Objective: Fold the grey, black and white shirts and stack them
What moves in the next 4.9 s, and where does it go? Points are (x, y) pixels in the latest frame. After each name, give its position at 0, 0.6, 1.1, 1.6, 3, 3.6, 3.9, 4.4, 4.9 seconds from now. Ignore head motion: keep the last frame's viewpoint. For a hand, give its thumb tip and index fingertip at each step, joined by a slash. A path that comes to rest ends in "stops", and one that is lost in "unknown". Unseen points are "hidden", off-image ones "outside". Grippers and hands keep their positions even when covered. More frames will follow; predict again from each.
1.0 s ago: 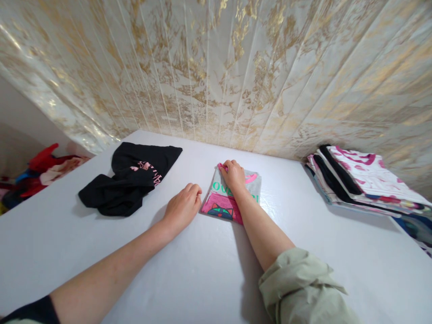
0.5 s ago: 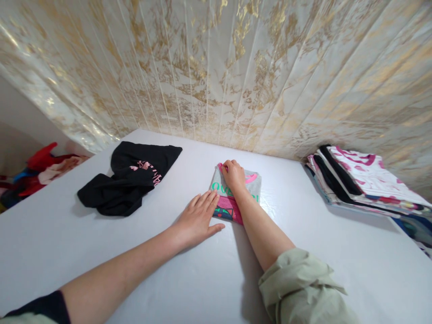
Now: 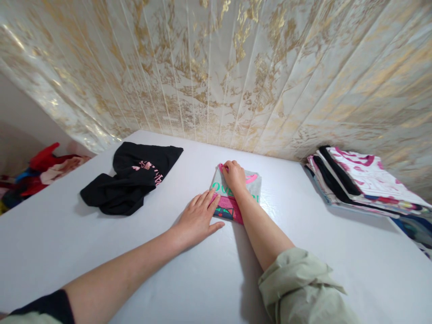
left hand: (222, 222)/(219, 197) (221, 221)/(220, 197) (240, 189)/(242, 186) (254, 177)/(256, 177) (259, 176)/(260, 176) (260, 173)/(260, 173) (260, 172)/(259, 173) (259, 170)/(256, 170) (258, 175)/(258, 175)
right hand: (224, 167)/(224, 169) (245, 167)/(243, 161) (265, 185)/(261, 183) (265, 183)/(261, 179) (264, 179)/(260, 176) (258, 183)/(262, 170) (262, 183)/(263, 171) (258, 179)/(259, 184) (263, 179)/(262, 183)

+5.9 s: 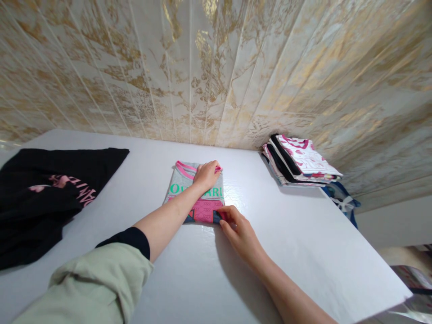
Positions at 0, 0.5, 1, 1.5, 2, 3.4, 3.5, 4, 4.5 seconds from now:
left hand: (219, 171)/(220, 171) (218, 170)/(219, 169) (218, 169)/(218, 169) (220, 168)/(217, 168) (217, 193)/(220, 194) (206, 247)/(211, 217) stops
right hand: (222, 221)/(217, 214) (224, 222)/(215, 220) (224, 221)/(215, 219) (226, 222)/(221, 221) (226, 221)/(223, 221) (220, 222)/(212, 210) stops

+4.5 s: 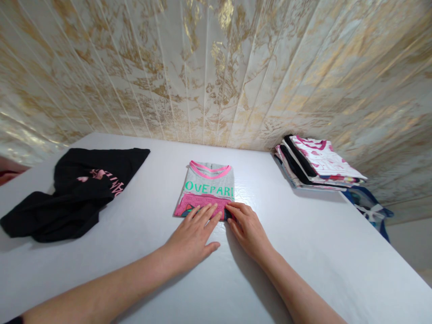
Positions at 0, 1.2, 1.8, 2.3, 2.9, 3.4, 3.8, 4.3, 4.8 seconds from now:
left hand: (218, 239)/(222, 211) (212, 227)/(212, 201) (212, 227)/(212, 201) (212, 227)/(213, 201) (213, 228)/(213, 203) stops
right hand: (231, 218)/(224, 206) (231, 218)/(224, 207) (231, 219)/(223, 207) (231, 219)/(224, 207) (232, 217)/(224, 206) (209, 171)/(207, 167) (208, 171)/(208, 170) (210, 168)/(209, 166) (195, 183)/(197, 171)

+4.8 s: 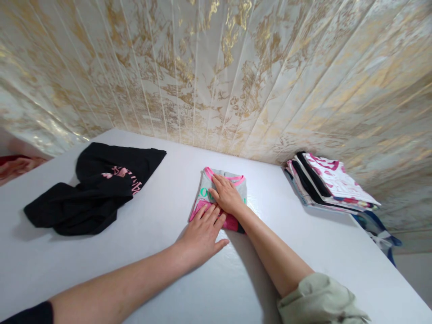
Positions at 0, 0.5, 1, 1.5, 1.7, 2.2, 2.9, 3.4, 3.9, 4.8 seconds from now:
left hand: (228, 240)/(224, 215) (229, 240)/(226, 213) (227, 239)/(226, 212) (235, 259)/(235, 225) (233, 256)/(236, 224) (228, 244)/(228, 215) (199, 194)/(197, 195) (198, 193)/(196, 194) (199, 196)/(196, 200) (201, 197)/(198, 197)
right hand: (209, 190)/(211, 178) (219, 183)/(219, 173) (230, 187)/(229, 175) (228, 197)/(230, 183) (231, 196)/(232, 182) (241, 189)/(240, 179) (245, 190)/(245, 186) (246, 191)/(246, 188) (242, 203)/(246, 205) (242, 201)/(244, 187)

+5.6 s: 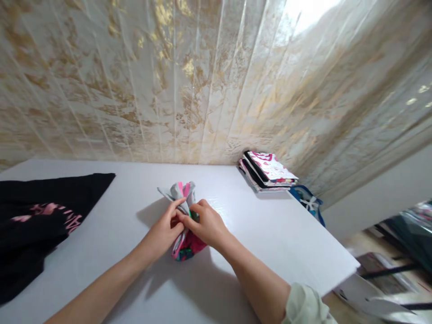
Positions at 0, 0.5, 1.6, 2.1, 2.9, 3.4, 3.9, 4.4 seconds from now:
grey shirt with pink and green print: (186, 222) (231, 202) (280, 156) (274, 162) stops
left hand: (187, 219)/(187, 199) (187, 215)/(186, 203) (189, 219)/(190, 221) stops
right hand: (183, 216)/(188, 218) (230, 197)/(230, 199) (281, 154)/(281, 156) (282, 155)/(281, 156) (293, 169)/(294, 164) (261, 161)/(262, 157) unknown

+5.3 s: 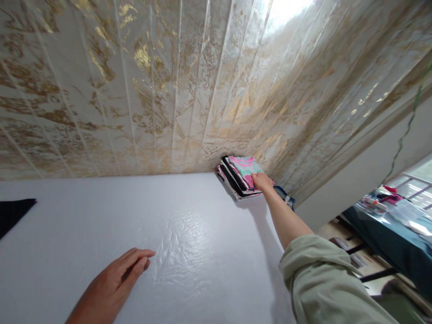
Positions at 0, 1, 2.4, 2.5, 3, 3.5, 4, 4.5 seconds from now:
black shirt with pink print: (11, 213) (11, 213) (11, 213) (11, 213) (11, 213) (11, 213) hidden (47, 295)
left hand: (148, 262)/(152, 257) (148, 263)/(151, 260) (149, 262)/(153, 259) (148, 261)/(154, 259) (142, 266)/(155, 263) (120, 275)/(136, 260) outside (114, 248)/(127, 238)
right hand: (252, 172)/(255, 176) (256, 182)/(252, 176) (253, 181)/(256, 175) (253, 180)/(256, 174) (165, 250)/(153, 239) (158, 255)/(145, 247) (159, 254)/(147, 247) (147, 277)/(142, 257)

